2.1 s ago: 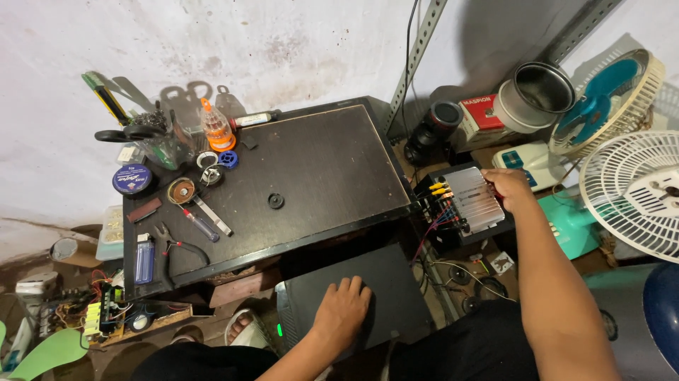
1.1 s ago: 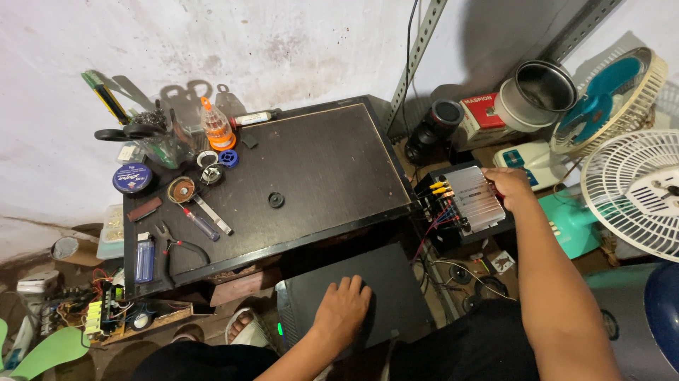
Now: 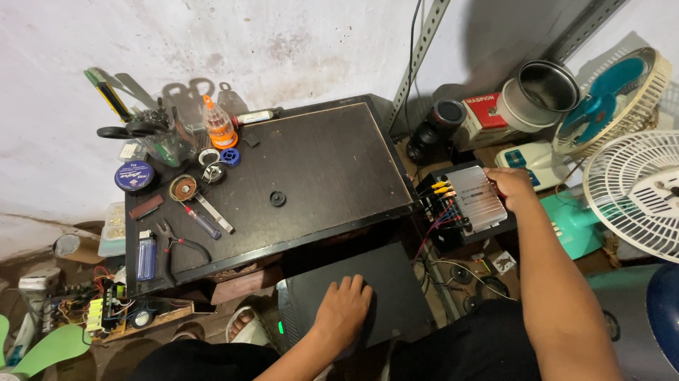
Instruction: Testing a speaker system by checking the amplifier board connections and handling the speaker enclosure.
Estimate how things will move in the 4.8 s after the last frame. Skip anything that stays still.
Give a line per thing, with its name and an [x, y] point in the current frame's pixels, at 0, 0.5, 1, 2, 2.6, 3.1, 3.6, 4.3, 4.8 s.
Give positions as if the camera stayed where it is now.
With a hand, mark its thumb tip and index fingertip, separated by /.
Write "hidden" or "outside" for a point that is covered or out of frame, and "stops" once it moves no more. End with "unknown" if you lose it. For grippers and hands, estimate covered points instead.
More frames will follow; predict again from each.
right hand: [485, 172]/[485, 171] [486, 173]/[492, 173] [490, 183]/[491, 177] [491, 183]/[490, 178] [490, 181]/[490, 177] [491, 181]/[492, 178] [490, 181]/[491, 178] [490, 174]/[495, 176] [500, 160]/[500, 167]

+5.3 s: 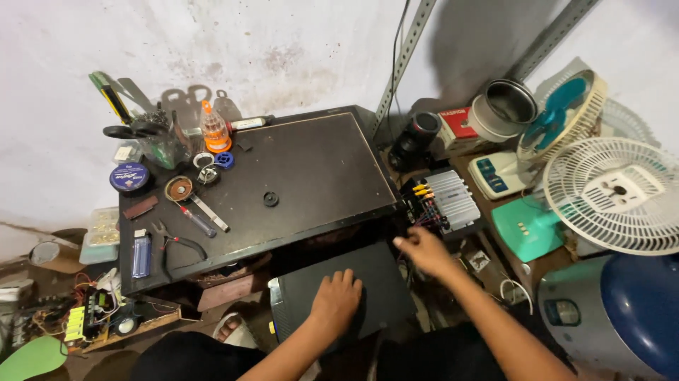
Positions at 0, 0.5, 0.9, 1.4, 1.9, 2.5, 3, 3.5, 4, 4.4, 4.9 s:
left hand: [349, 306]/[353, 289] [353, 306]/[356, 287] [355, 299]/[359, 285] [352, 304]/[357, 287] [351, 303]/[356, 285] [352, 306]/[357, 285] [352, 302]/[357, 286] [352, 297]/[360, 271] [351, 269]/[342, 252] [277, 207]/[274, 196] [288, 214]/[290, 191]
right hand: [396, 240]/[408, 231] [375, 263]/[385, 268] [375, 263]/[383, 267] [376, 250]/[370, 276] [379, 248]/[377, 275] [379, 248]/[375, 276] [378, 248]/[373, 272] [378, 247]/[370, 269] [380, 248]/[379, 271] [377, 246]/[380, 280] [378, 247]/[391, 275]

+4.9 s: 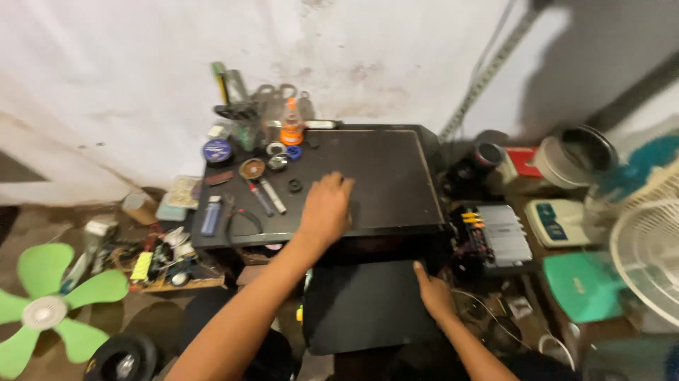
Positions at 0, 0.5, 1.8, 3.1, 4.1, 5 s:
left hand: [341, 210]/[348, 189] [355, 324]/[380, 271] [356, 318]/[383, 271] stops
right hand: [416, 262]/[424, 294] [422, 262]/[430, 289] [519, 213]/[516, 211] [523, 231]/[521, 226] [525, 240]/[527, 247] [525, 244]/[522, 243]

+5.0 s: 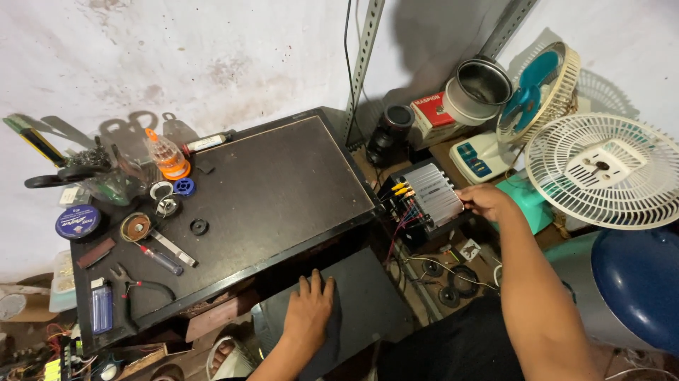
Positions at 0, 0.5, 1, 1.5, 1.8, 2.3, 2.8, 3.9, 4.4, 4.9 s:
right hand: [456, 195]/[453, 194] [455, 194]/[452, 196] [451, 171]/[452, 182] [440, 167]/[443, 176] [441, 163]/[452, 172] [439, 167]/[445, 172] [439, 167]/[443, 174] [454, 190]/[463, 199] [455, 192]/[459, 198] [455, 193]/[456, 196]

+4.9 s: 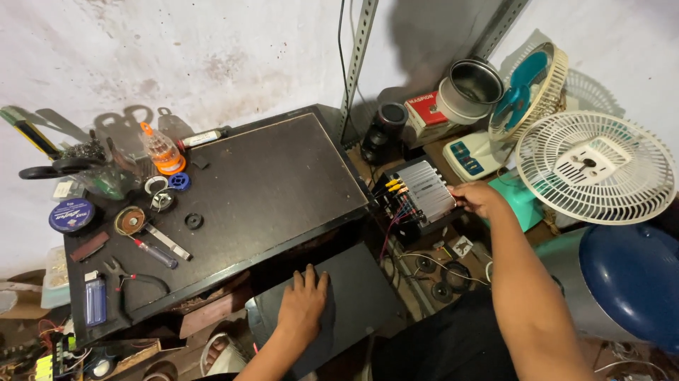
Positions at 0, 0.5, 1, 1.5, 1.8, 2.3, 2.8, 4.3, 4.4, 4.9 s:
left hand: [313, 324]/[324, 273] [312, 316]/[323, 273] [313, 322]/[323, 273] [313, 336]/[305, 276] [299, 343]/[287, 290] [305, 341]/[296, 293] [307, 344]/[297, 295] [311, 351]/[302, 301] [312, 349]/[302, 300] [311, 345]/[300, 301]
right hand: [447, 190]/[448, 193] [446, 190]/[447, 193] [446, 189]/[450, 195] [449, 182]/[453, 191] [449, 188]/[450, 194] [449, 190]/[451, 194] [449, 190]/[451, 193] [453, 176]/[453, 185] [451, 171]/[449, 176] [435, 167]/[436, 167]

